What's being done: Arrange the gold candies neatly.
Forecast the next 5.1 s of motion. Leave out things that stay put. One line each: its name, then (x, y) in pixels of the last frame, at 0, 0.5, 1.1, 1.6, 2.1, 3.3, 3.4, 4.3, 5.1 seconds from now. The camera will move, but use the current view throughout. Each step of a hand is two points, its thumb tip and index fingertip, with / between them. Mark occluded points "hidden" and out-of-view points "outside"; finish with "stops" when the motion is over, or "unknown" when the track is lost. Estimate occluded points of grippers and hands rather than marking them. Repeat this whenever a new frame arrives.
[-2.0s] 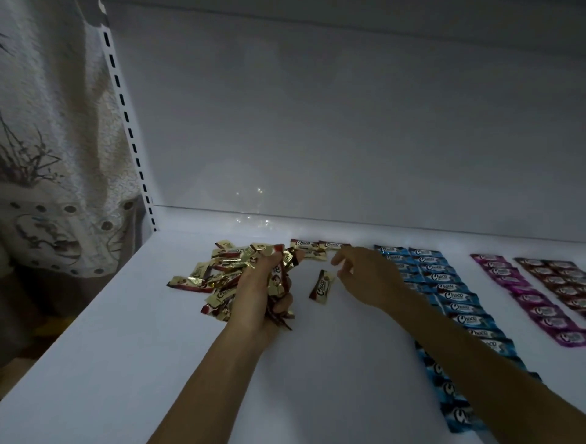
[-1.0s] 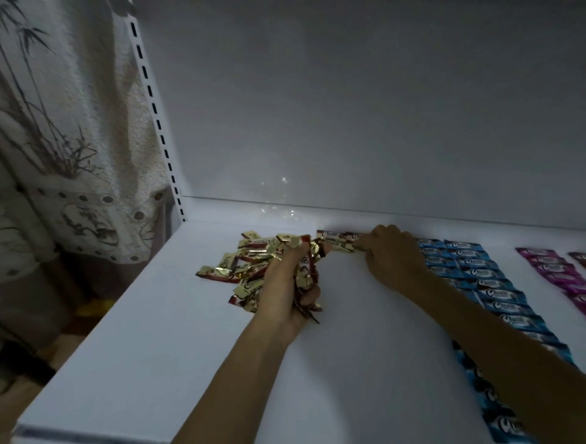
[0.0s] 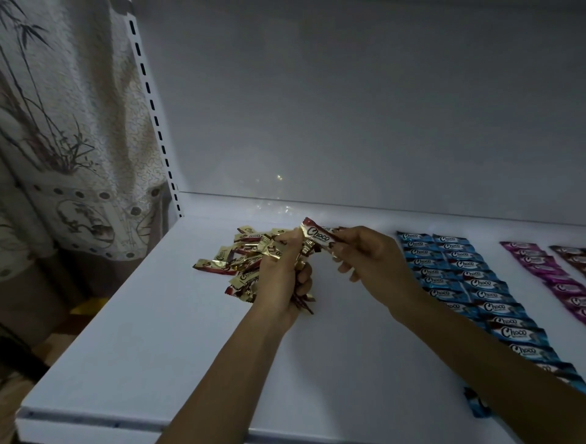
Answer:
handful of gold candies: (291, 261) (300, 259) (296, 256) (296, 265) (296, 270) (303, 265) (303, 264) (328, 298) (306, 270)
gold candy: (320, 234) (336, 264) (324, 251) hidden hidden hidden hidden hidden (325, 246)
gold candy: hidden hidden hidden (307, 242) (324, 235) (347, 255) (355, 247) hidden (358, 248)
gold candy: hidden hidden hidden hidden hidden hidden hidden (315, 256) (336, 275)
left hand: (302, 230)/(309, 248) (298, 234)/(315, 243) (293, 230)/(310, 238) (300, 234)/(310, 239) (306, 233)/(320, 251) (326, 249)/(334, 266) (325, 246)/(333, 253) (348, 272)/(354, 284) (310, 237)/(315, 239)
right hand: (335, 246)/(330, 238) (346, 252)/(346, 261) (335, 259)/(324, 247) (326, 226)/(316, 238) (340, 220)/(338, 225) (351, 259)/(350, 244) (361, 252)/(361, 238) (317, 260)/(314, 257) (353, 272)/(345, 253)

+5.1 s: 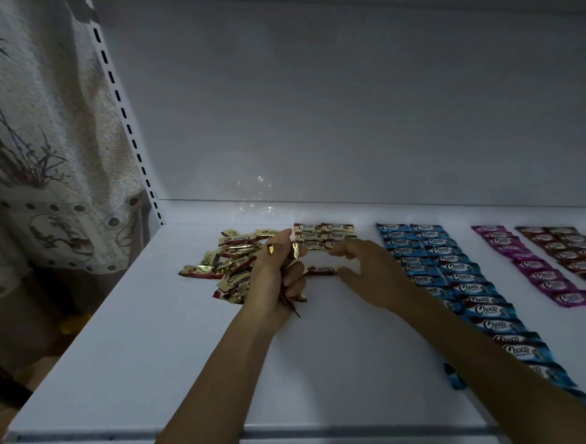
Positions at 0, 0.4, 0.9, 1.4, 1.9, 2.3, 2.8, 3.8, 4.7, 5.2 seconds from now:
handful of gold candies: (291, 267) (288, 265) (285, 268) (277, 279) (292, 300) hidden hidden hidden hidden hidden
gold candy: (320, 270) (310, 264) (316, 278) (310, 253) stops
gold candy: hidden hidden hidden (299, 235) (316, 238) (338, 248) (341, 246) (337, 250) (344, 254) (344, 254)
gold candy: hidden hidden hidden hidden hidden hidden hidden hidden (302, 265) (330, 258)
left hand: (293, 236)/(297, 237) (286, 232)/(290, 239) (283, 233)/(288, 233) (277, 230)/(286, 224) (295, 234)/(299, 247) (327, 256)/(330, 259) (321, 250)/(327, 258) (325, 258)/(329, 253) (290, 224)/(305, 223) (282, 234)/(294, 220)
right hand: (337, 266)/(328, 249) (306, 260)/(319, 266) (314, 278)/(313, 277) (310, 242)/(310, 236) (333, 230)/(332, 248) (338, 234)/(335, 238) (350, 245)/(347, 230) (334, 248)/(332, 236) (310, 274)/(312, 260) (353, 268)/(351, 257)

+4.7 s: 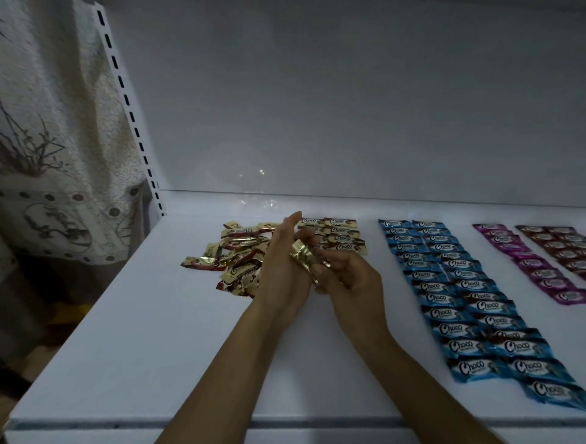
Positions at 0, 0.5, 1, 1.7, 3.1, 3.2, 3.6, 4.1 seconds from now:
gold candy: (308, 257) (335, 251) (322, 287) (357, 250) hidden hidden (320, 258) (320, 258)
gold candy: hidden (299, 244) (281, 246) (313, 256) (319, 252) (323, 247) (329, 243) (357, 244)
left hand: (296, 216)/(310, 215) (288, 227)/(300, 213) (287, 227)/(298, 218) (340, 246)/(342, 255) (310, 235)/(311, 236) (305, 230)/(313, 239) (303, 241)/(308, 226) (310, 236)/(310, 222)
right hand: (315, 267)/(317, 253) (357, 262)/(356, 251) (319, 287)/(320, 265) (362, 250)/(358, 247) (331, 251)/(325, 247) (338, 249)/(333, 242) (350, 248)/(345, 233) (343, 234)/(344, 224)

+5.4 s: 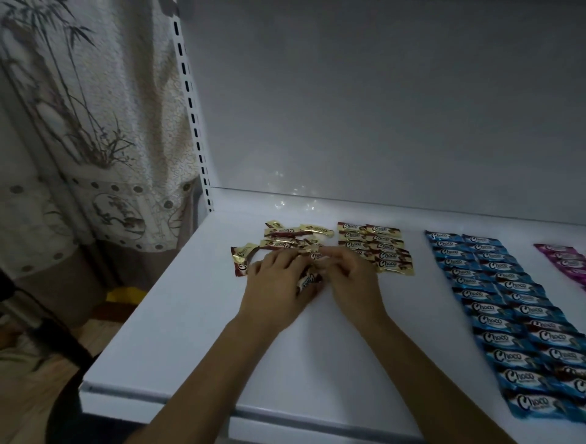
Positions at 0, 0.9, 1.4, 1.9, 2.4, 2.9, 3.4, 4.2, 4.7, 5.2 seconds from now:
pile of gold candies: (286, 250) (289, 249) (274, 254) stops
small bunch of gold candies: hidden hidden (273, 233) (298, 250) (301, 254) (312, 261) (346, 260) (357, 288) (362, 278) (352, 272)
gold candy: hidden hidden (306, 259) (339, 262) (365, 287) (362, 283) hidden hidden (391, 288) (391, 288)
gold candy: hidden hidden hidden hidden hidden hidden hidden (383, 269) (407, 261) (388, 275)
left hand: (322, 281)/(312, 256) (299, 261)/(295, 252) (273, 232)/(274, 228) (311, 247)/(316, 245) (315, 251)/(318, 246) (323, 260)/(322, 256) (355, 263)/(345, 254) (372, 287)/(372, 284) (368, 280)/(362, 270) (360, 266)/(351, 246)
right hand: (328, 264)/(317, 250) (318, 270)/(307, 261) (311, 270)/(304, 266) (341, 247)/(337, 246) (362, 268)/(345, 259) (378, 296)/(362, 276) (376, 267)/(367, 262) (380, 277)/(377, 276) (401, 265)/(406, 251) (399, 269)/(385, 265)

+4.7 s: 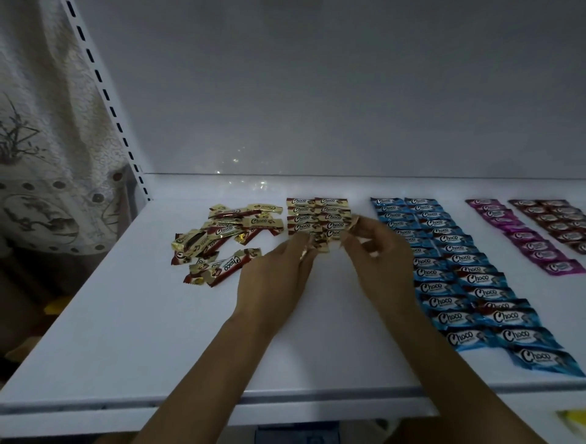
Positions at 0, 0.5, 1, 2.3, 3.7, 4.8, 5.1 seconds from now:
small bunch of gold candies: (307, 249) (297, 244) (308, 246) (281, 254) (250, 241) (280, 261) hidden
gold candy: (349, 227) (332, 246) (339, 245) hidden (339, 239) stops
gold candy: hidden hidden hidden (330, 232) (296, 258) (303, 253) (305, 252)
gold candy: hidden hidden hidden hidden hidden (286, 260) (313, 247)
left hand: (312, 249)/(306, 241) (303, 237)/(295, 219) (313, 243)/(303, 238) (303, 240)/(300, 234) (265, 218)/(269, 218) (281, 230)/(295, 238) (285, 221)/(297, 228)
right hand: (342, 231)/(346, 216) (344, 236)/(332, 234) (352, 259)/(342, 251) (334, 223)/(328, 221) (300, 270)/(292, 256) (287, 261)/(288, 241) (315, 243)/(310, 238)

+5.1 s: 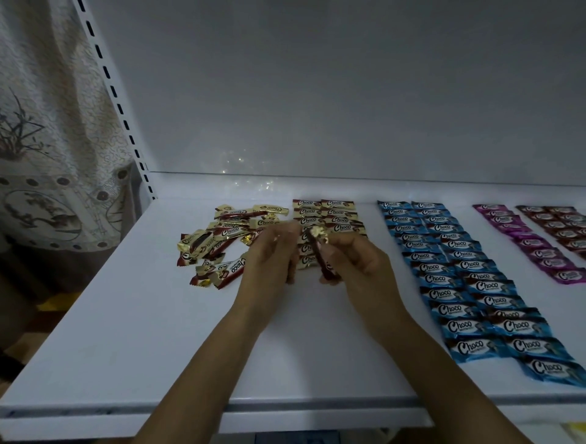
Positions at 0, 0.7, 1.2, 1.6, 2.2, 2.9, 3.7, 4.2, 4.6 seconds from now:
pile of gold candies: (224, 240) (224, 240) (224, 240) (224, 240) (224, 240) (224, 240) (224, 240) (219, 228) (213, 225)
gold candy: (323, 253) (328, 239) (371, 229) (345, 262) hidden hidden (359, 260) stops
gold candy: hidden hidden hidden hidden (294, 249) (312, 278) (304, 275) (328, 271) (328, 271)
left hand: (294, 225)/(306, 231) (309, 240)/(317, 247) (330, 259)/(317, 236) (319, 266)/(309, 279) (287, 235)/(298, 207) (268, 225)/(277, 217) (273, 286)/(230, 214) (247, 250)/(240, 228) (211, 235)/(210, 221)
right hand: (324, 248)/(319, 242) (339, 243)/(330, 240) (365, 228)/(373, 212) (354, 268)/(344, 254) (300, 266)/(307, 260) (327, 265)/(329, 256) (314, 283)/(304, 273) (245, 221)/(244, 210) (235, 230)/(225, 223)

